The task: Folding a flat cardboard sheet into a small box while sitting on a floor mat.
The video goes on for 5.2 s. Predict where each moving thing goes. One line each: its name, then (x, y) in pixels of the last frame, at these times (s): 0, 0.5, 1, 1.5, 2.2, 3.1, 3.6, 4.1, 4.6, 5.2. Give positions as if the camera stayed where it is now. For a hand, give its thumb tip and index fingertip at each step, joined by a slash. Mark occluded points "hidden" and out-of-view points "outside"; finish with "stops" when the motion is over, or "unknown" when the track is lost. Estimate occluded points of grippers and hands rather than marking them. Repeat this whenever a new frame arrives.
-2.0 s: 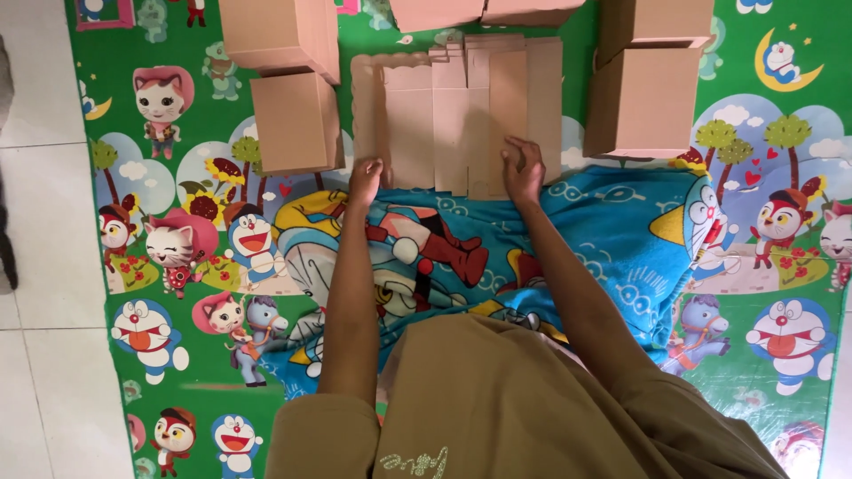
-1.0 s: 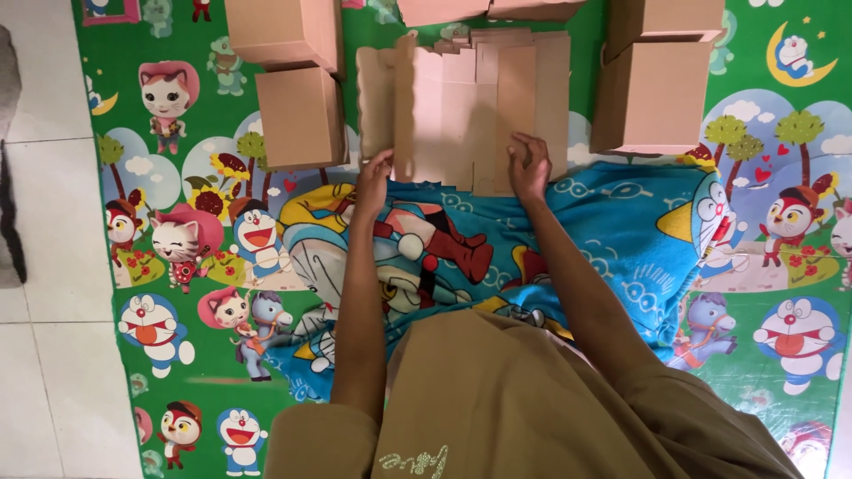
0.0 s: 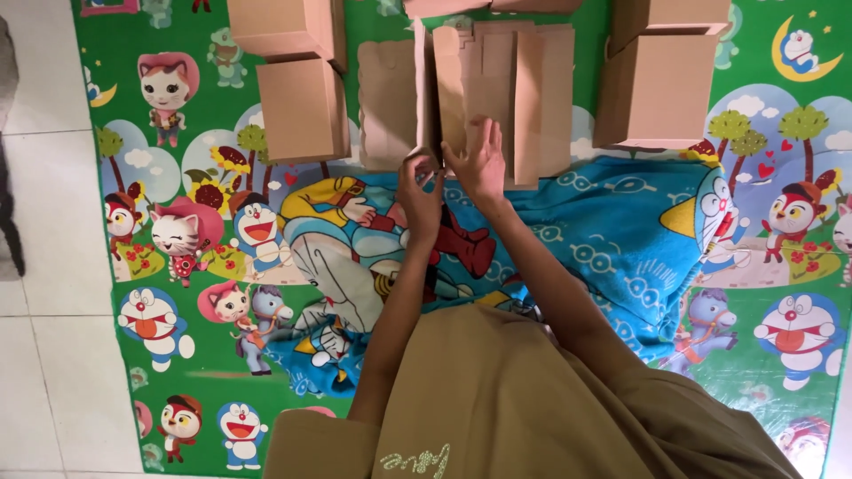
flat die-cut cardboard box sheet: (477, 106) (483, 105) (482, 105) (475, 101) (478, 102) (487, 104) (485, 108) (493, 120) (491, 112) (495, 112)
left hand: (440, 169)/(427, 155) (445, 172)/(444, 171) (441, 169)/(440, 166) (425, 164)/(426, 155) (429, 166)/(436, 162) (472, 153)/(463, 121) (476, 173)/(463, 126) (477, 186)/(461, 116) (488, 179)/(454, 113) (493, 180)/(454, 111)
right hand: (441, 147)/(472, 125) (445, 161)/(457, 162) (450, 155)/(458, 153) (447, 139)/(435, 126) (464, 140)/(457, 125) (464, 134)/(465, 139) (491, 146)/(503, 106) (486, 163)/(503, 140) (486, 138)/(500, 135) (499, 157)/(502, 151)

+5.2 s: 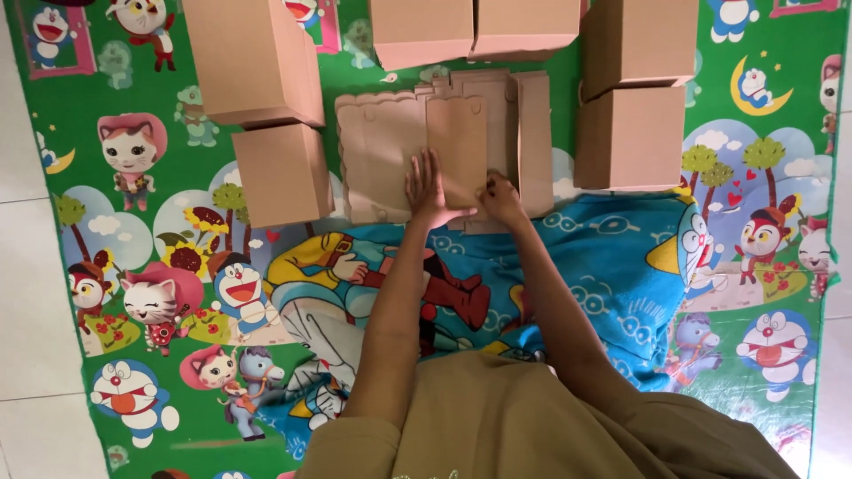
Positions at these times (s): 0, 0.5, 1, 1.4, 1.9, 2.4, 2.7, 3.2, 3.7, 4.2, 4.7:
flat die-cut cardboard box sheet: (473, 149) (476, 153) (475, 156) (477, 143) (476, 149) (444, 147) (449, 133) (447, 143) (445, 139) (446, 144) (437, 138)
left hand: (475, 215)/(433, 150) (472, 216)/(435, 152) (470, 220)/(436, 156) (473, 208)/(429, 159) (429, 204)/(422, 186) (468, 244)/(451, 229) (480, 255)/(471, 257) (471, 228)/(472, 191) (479, 212)/(479, 189) (469, 164)/(471, 153) (494, 190)/(484, 154)
right hand: (479, 192)/(482, 185) (478, 198)/(485, 179) (462, 146)/(463, 109) (478, 198)/(472, 185) (522, 208)/(533, 174) (530, 191)/(523, 170) (537, 188)/(527, 168) (534, 203)/(525, 183) (525, 182)/(552, 164) (513, 176)/(525, 166) (490, 178)/(504, 160)

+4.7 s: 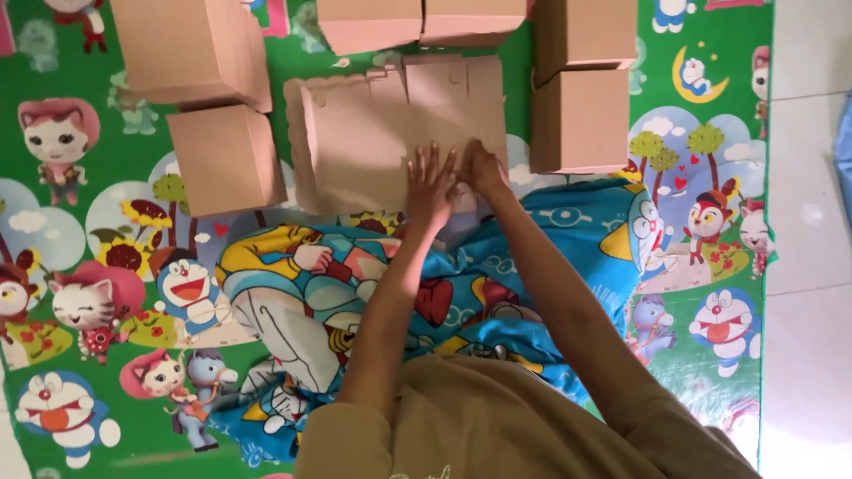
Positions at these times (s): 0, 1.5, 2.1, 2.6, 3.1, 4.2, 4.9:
flat die-cut cardboard box sheet: (405, 136) (419, 144) (425, 134) (433, 133) (430, 135) (421, 126) (434, 128)
left hand: (463, 187)/(452, 151) (415, 184)/(421, 162) (444, 207)/(436, 175) (449, 147)/(438, 139) (457, 97)/(451, 60) (458, 121)/(467, 96) (447, 126)/(442, 94)
right hand: (459, 176)/(472, 158) (456, 183)/(485, 159) (470, 178)/(491, 158) (504, 128)/(503, 84) (507, 122)/(508, 75) (500, 122)/(486, 93) (503, 132)/(474, 107)

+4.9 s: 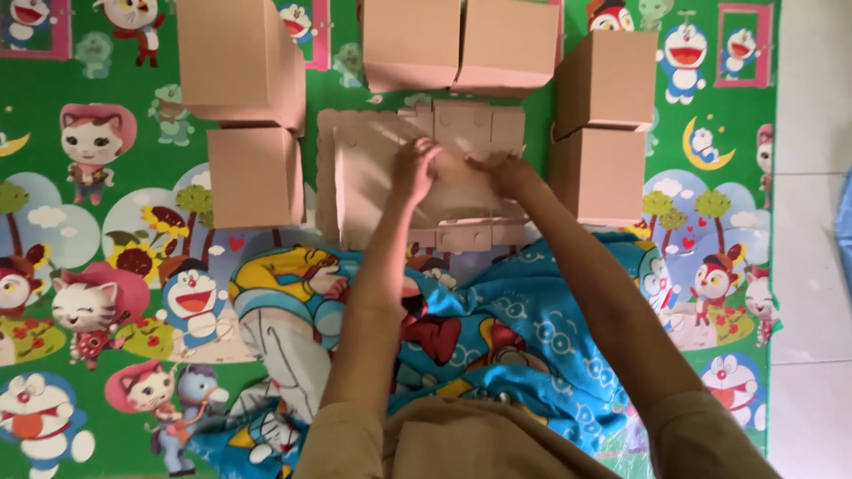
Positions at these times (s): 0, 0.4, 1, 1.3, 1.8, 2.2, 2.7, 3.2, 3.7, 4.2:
flat die-cut cardboard box sheet: (429, 176) (428, 177) (429, 181) (430, 174) (423, 162) (423, 173) (425, 164) (431, 161) (430, 161) (419, 161)
left hand: (441, 175)/(439, 146) (424, 168)/(411, 126) (437, 177)/(440, 158) (427, 217)/(431, 159) (398, 200)/(409, 161) (333, 231)/(346, 219) (338, 237)/(342, 215) (357, 224)/(353, 216) (341, 207)/(325, 189) (359, 219)/(356, 198)
right hand: (493, 185)/(469, 160) (488, 206)/(464, 158) (489, 193)/(449, 157) (483, 174)/(447, 153) (484, 193)/(448, 161) (415, 230)/(406, 223) (396, 226)/(385, 216) (388, 193)/(383, 187) (377, 223)/(368, 200) (371, 226)/(366, 209)

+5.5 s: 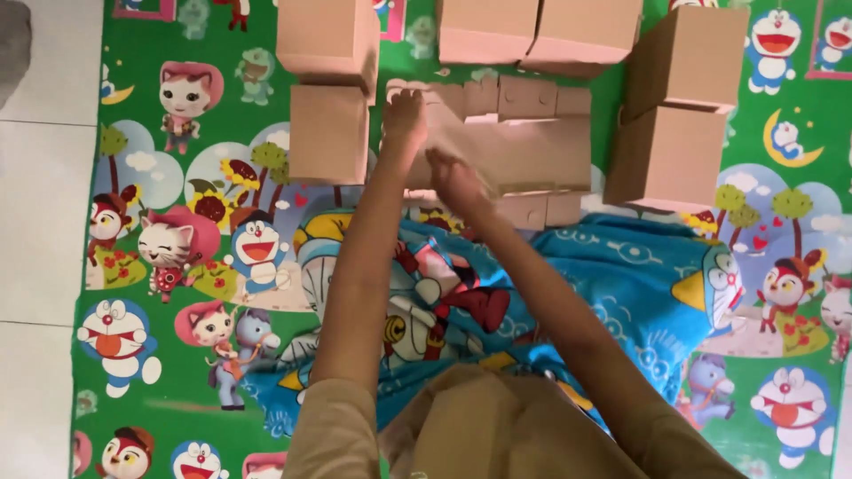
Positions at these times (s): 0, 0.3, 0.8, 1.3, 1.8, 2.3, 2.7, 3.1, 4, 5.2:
flat die-cut cardboard box sheet: (490, 149) (486, 167) (484, 153) (490, 154) (491, 158) (469, 164) (496, 158) (518, 203) (504, 195) (500, 212)
left hand: (412, 114)/(415, 104) (399, 134)/(400, 113) (402, 152)/(398, 125) (422, 177)/(410, 137) (430, 179)/(403, 135) (569, 204)/(572, 182) (569, 169)/(578, 160) (572, 253)/(566, 242) (550, 243)/(539, 227) (537, 232)/(541, 225)
right hand: (437, 174)/(430, 152) (446, 169)/(425, 121) (438, 163)/(423, 140) (432, 171)/(420, 141) (459, 168)/(450, 144) (530, 197)/(540, 210) (557, 213)/(563, 216) (569, 221)/(582, 215) (578, 236)/(570, 230) (551, 271)/(572, 255)

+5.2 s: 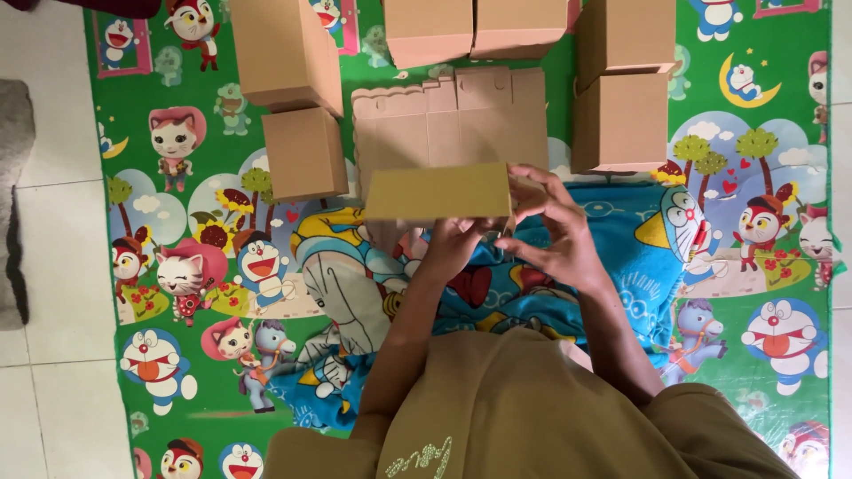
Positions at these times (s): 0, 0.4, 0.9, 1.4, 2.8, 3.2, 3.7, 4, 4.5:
flat die-cut cardboard box sheet: (445, 197) (472, 139) (485, 127) (422, 139) (452, 145) (458, 146) (465, 144) (462, 142) (469, 139)
left hand: (490, 210)/(493, 202) (507, 208)/(508, 208) (502, 189)/(497, 204) (450, 210)/(452, 205) (497, 216)/(488, 218) (501, 220)/(485, 209) (500, 221)/(489, 207) (490, 217)/(488, 205) (492, 213)/(490, 203)
right hand: (495, 243)/(510, 224) (504, 215)/(504, 202) (603, 161)/(593, 138) (492, 178)/(502, 156) (503, 216)/(504, 210) (504, 217)/(503, 216) (501, 223)/(502, 222) (502, 219)/(502, 216) (493, 216)/(497, 208)

